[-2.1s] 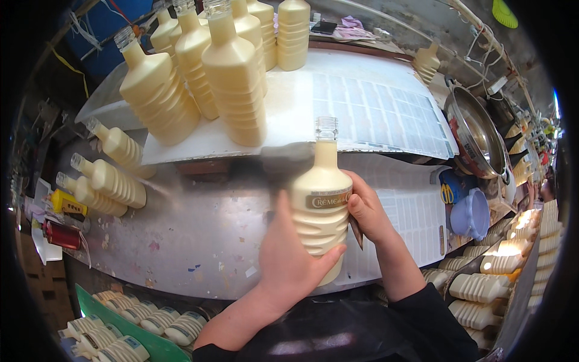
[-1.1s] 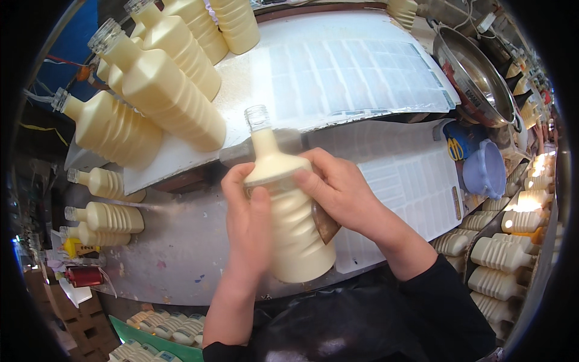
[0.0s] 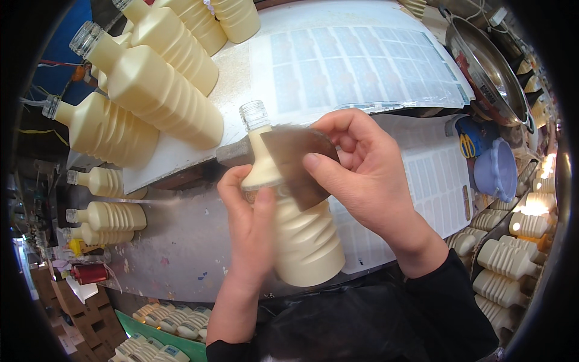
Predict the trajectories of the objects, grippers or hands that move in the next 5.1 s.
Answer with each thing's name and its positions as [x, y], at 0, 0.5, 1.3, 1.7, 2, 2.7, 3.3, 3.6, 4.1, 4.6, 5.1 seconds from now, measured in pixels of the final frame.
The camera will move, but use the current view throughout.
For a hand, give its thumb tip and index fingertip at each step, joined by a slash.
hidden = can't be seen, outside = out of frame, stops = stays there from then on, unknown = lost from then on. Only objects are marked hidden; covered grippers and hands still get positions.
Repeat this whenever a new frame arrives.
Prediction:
cream ribbed bottle: [291, 210] [292, 209] [291, 206] [286, 204] [286, 205] [286, 204] [287, 208] [288, 208] [287, 208] [281, 189] [287, 211]
brown scraper card: [299, 165] [297, 164] [334, 153] [331, 219] [329, 219] [327, 218] [344, 210] [333, 161] [351, 185] hidden hidden
gold lettered label strip: [276, 192] [276, 191] [280, 185] [272, 185] [271, 185] [272, 184] [282, 178] [288, 175] hidden hidden hidden
left hand: [259, 186]/[247, 165] [262, 186]/[248, 166] [272, 190]/[246, 167] [294, 201]/[246, 165] [293, 202]/[245, 166] [293, 200]/[243, 164] [271, 183]/[269, 163] [273, 176]/[277, 161] [276, 176]/[284, 167] [211, 177]/[222, 157] [271, 218]/[231, 173]
right hand: [309, 160]/[309, 126] [307, 156]/[307, 125] [339, 129]/[329, 129] [309, 175]/[306, 166] [307, 172]/[304, 166] [305, 169]/[300, 164] [317, 156]/[315, 158] [341, 145]/[330, 130] [331, 156]/[321, 153] [261, 228]/[273, 220] [505, 81]/[506, 87]

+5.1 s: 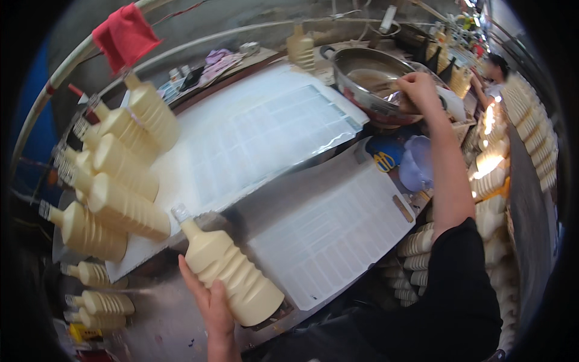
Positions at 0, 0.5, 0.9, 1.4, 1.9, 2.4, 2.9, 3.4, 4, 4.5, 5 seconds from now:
brown scraper card: hidden hidden [292, 266] [260, 268] [261, 271] [263, 266] [262, 270] [262, 270] [265, 269] [265, 269] [227, 235]
gold lettered label strip: hidden hidden [229, 253] [213, 252] [212, 255] [213, 257] [213, 257] [213, 257] [212, 258] [212, 257] [208, 259]
left hand: [218, 281]/[183, 256] [224, 281]/[184, 258] [211, 281]/[172, 260] [196, 254]/[193, 248] [194, 257]/[191, 250] [194, 257]/[191, 251] [194, 257]/[190, 250] [193, 257]/[191, 251] [206, 259]/[186, 250] stops
right hand: [394, 84]/[399, 89] [398, 85]/[403, 82] [240, 237]/[246, 239] [223, 243]/[230, 243] [219, 239]/[226, 227] [219, 241]/[222, 233] [219, 246]/[222, 234] [219, 245]/[222, 234] [221, 243]/[220, 235] [221, 245]/[221, 235] [232, 228]/[224, 209]

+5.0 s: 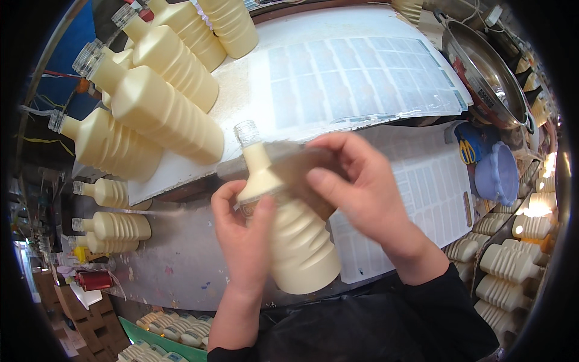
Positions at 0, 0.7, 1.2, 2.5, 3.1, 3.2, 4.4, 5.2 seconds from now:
brown scraper card: [306, 176] [337, 227] [337, 226] [327, 168] hidden hidden [333, 233] [299, 203]
gold lettered label strip: [267, 199] [278, 196] [278, 196] [280, 195] [291, 193] [290, 193] [277, 196] [285, 193]
left hand: [267, 199]/[243, 182] [240, 196]/[253, 181] [242, 193]/[253, 183] [239, 194]/[252, 183] [231, 197]/[258, 179] [231, 197]/[258, 179] [250, 197]/[251, 183] [240, 199]/[250, 185]
right hand: [316, 170]/[311, 142] [298, 180]/[298, 171] [299, 181]/[299, 170] [321, 177]/[319, 155] [288, 253]/[265, 241] [286, 256]/[265, 244] [295, 188]/[297, 171] [276, 254]/[255, 243]

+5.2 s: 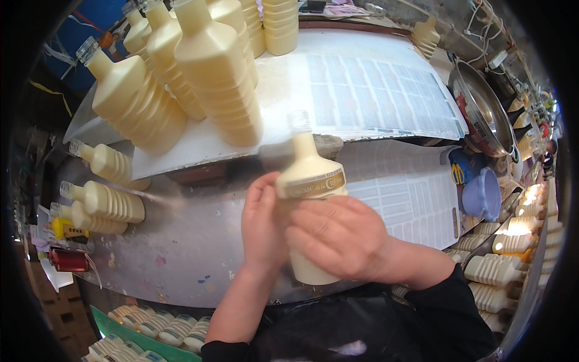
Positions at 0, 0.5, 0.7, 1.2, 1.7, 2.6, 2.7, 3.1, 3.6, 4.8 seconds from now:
cream ribbed bottle: [313, 204] [312, 203] [309, 214] [309, 214] [309, 212] [311, 212] [308, 213] [305, 216] [319, 216] [299, 220]
brown scraper card: [340, 190] [326, 157] [319, 141] [315, 139] [343, 137] [340, 141] [336, 144] [315, 140] hidden [299, 135]
gold lettered label strip: [313, 186] [310, 185] [299, 186] [298, 189] [302, 186] [302, 188] [299, 189] [295, 188] hidden hidden
left hand: [267, 186]/[277, 174] [246, 192]/[278, 173] [249, 192]/[273, 174] [274, 185]/[276, 171] [274, 179]/[280, 172] [316, 228]/[264, 181] [313, 231]/[268, 187] [335, 228]/[284, 196] [320, 211]/[286, 186] [259, 189]/[279, 183]
right hand: [313, 238]/[301, 223] [292, 243]/[274, 228] [331, 143]/[337, 113] [321, 155]/[322, 118] [345, 149]/[350, 114] [346, 148]/[348, 118] [346, 148]/[346, 118] [325, 150]/[325, 119] [282, 160]/[282, 139] [308, 149]/[307, 122]

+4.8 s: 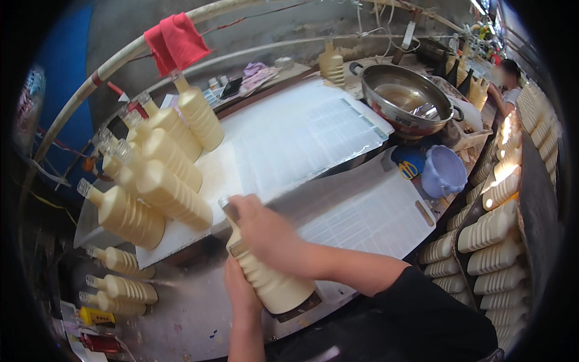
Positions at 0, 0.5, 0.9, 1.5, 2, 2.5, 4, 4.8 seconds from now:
brown scraper card: [231, 212] [262, 213] [284, 213] [385, 211] [384, 251] [389, 242] [360, 325] [335, 293]
translucent label with gold emblem: hidden hidden hidden hidden hidden [375, 191] [322, 292] [285, 288]
left hand: [227, 256]/[243, 247] [259, 270]/[230, 251] [261, 277]/[223, 250] [253, 276]/[223, 256] [249, 286]/[227, 269] [260, 297]/[235, 280] [316, 305]/[314, 302] [271, 301]/[269, 306]
right hand: [240, 220]/[234, 201] [220, 237]/[215, 221] [294, 218]/[293, 194] [386, 185]/[384, 175] [384, 223]/[381, 209] [387, 223]/[382, 202] [336, 299]/[326, 276] [298, 271]/[301, 272]

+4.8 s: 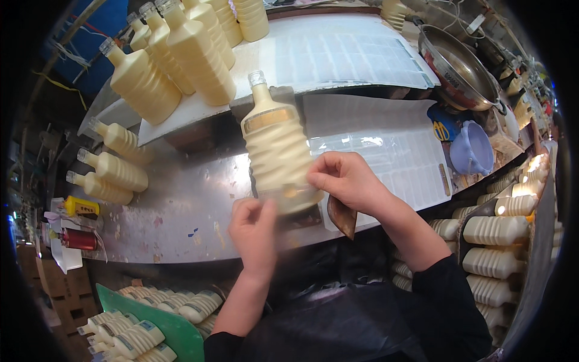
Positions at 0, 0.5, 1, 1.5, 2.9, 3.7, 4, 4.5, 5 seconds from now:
brown scraper card: [342, 215] [343, 216] [338, 227] [338, 224] [334, 227] [344, 222] [337, 244] [346, 226] [341, 226]
left hand: [270, 204]/[266, 210] [266, 204]/[251, 188] [277, 201]/[257, 181] [273, 201]/[254, 180] [279, 198]/[256, 180] [258, 200]/[255, 180] [280, 222]/[255, 189] [277, 209]/[255, 185] [273, 199]/[261, 184]
right hand: [311, 176]/[312, 179] [316, 177]/[316, 169] [308, 194]/[313, 173] [308, 191]/[313, 170] [306, 194]/[313, 172] [325, 185]/[313, 172] [331, 201]/[321, 178] [321, 185]/[317, 174] [311, 191]/[311, 175]

